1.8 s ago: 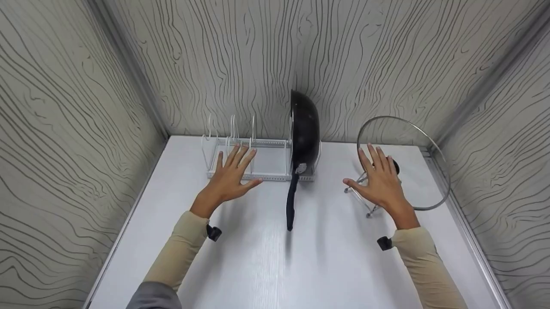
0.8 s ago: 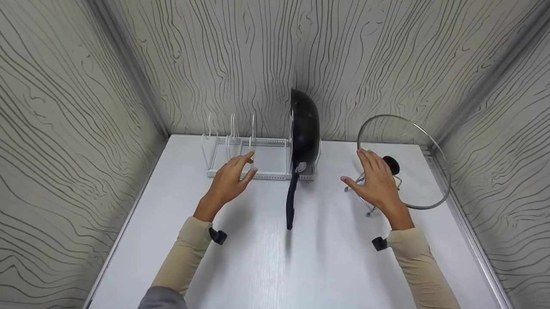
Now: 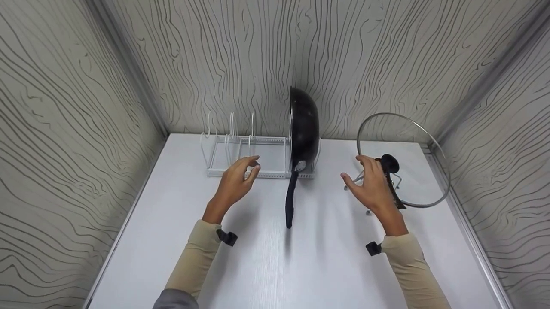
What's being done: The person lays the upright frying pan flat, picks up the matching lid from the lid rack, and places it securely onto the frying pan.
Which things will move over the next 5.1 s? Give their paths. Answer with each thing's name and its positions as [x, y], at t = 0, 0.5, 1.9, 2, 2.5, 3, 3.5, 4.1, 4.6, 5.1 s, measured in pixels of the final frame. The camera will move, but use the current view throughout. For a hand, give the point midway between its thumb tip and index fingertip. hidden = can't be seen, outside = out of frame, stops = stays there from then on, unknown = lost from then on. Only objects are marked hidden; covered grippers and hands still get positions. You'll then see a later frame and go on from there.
left hand: [267, 169] [270, 172] [280, 181] [282, 182] [284, 183] [291, 187] [298, 190] [302, 192] [305, 189] [305, 188]
right hand: [356, 174] [350, 177] [328, 188] [326, 189] [314, 192] [304, 197] [296, 202] [291, 205] [289, 208] [288, 213]

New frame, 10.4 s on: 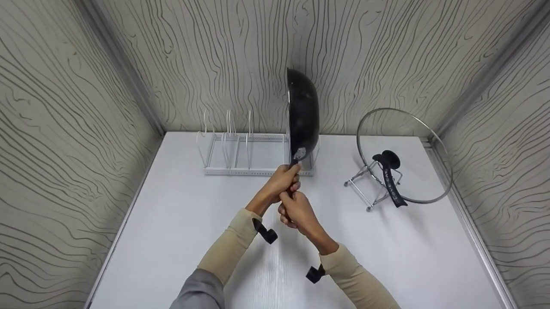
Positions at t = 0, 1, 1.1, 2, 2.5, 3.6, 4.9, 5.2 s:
black frying pan: [303, 115] [309, 105] [309, 104] [313, 97] [315, 93] [313, 88] [301, 96] [298, 98]
left hand: [305, 179] [309, 175] [310, 175] [313, 172] [315, 171] [315, 170] [309, 173] [306, 174]

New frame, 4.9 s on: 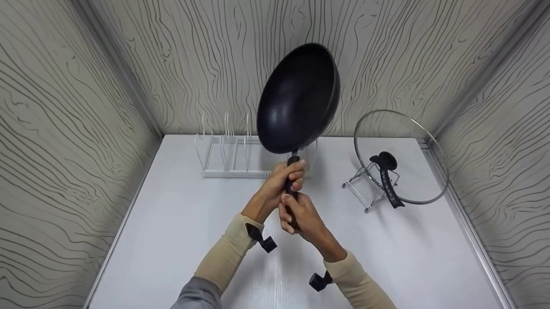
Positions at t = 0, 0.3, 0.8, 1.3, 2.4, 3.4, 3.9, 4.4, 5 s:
black frying pan: [298, 99] [295, 101] [293, 104] [288, 108] [286, 111] [284, 118] [286, 121] [291, 125] [298, 130]
left hand: [306, 174] [304, 176] [307, 178] [304, 181] [297, 184] [287, 189] [282, 192] [279, 198] [277, 201]
right hand: [290, 212] [290, 212] [287, 214] [282, 215] [275, 217] [312, 176] [337, 156] [348, 141] [352, 128]

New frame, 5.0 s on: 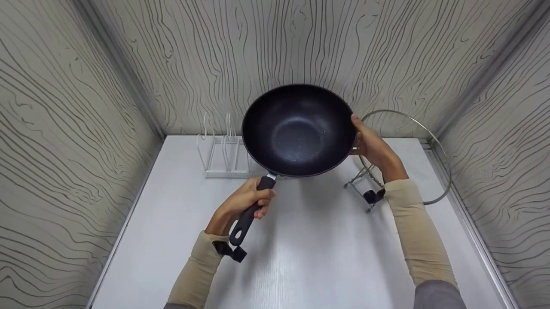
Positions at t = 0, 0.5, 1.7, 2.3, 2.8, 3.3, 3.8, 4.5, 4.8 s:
black frying pan: [300, 130] [305, 134] [309, 133] [313, 132] [313, 132] [314, 133] [311, 135] [309, 137] [308, 140]
left hand: [278, 202] [279, 204] [281, 196] [278, 192] [274, 189] [266, 188] [258, 188] [255, 191] [253, 193]
right hand: [354, 128] [352, 133] [362, 146] [366, 147] [365, 148] [364, 150] [362, 153] [354, 153] [356, 149]

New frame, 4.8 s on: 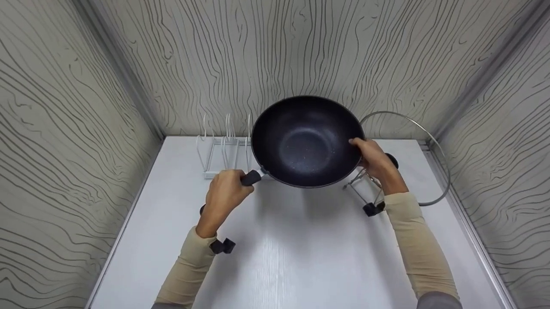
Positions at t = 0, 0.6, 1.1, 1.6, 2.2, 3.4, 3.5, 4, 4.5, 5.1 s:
black frying pan: [308, 142] [309, 148] [308, 152] [307, 157] [307, 163] [309, 177] [309, 178] [308, 184] [308, 188] [306, 193]
left hand: [253, 194] [247, 194] [242, 197] [236, 200] [233, 202] [233, 211] [233, 211] [235, 216] [235, 218] [234, 221]
right hand: [355, 150] [362, 151] [363, 160] [362, 167] [363, 174] [364, 189] [364, 190] [362, 198] [359, 205] [357, 211]

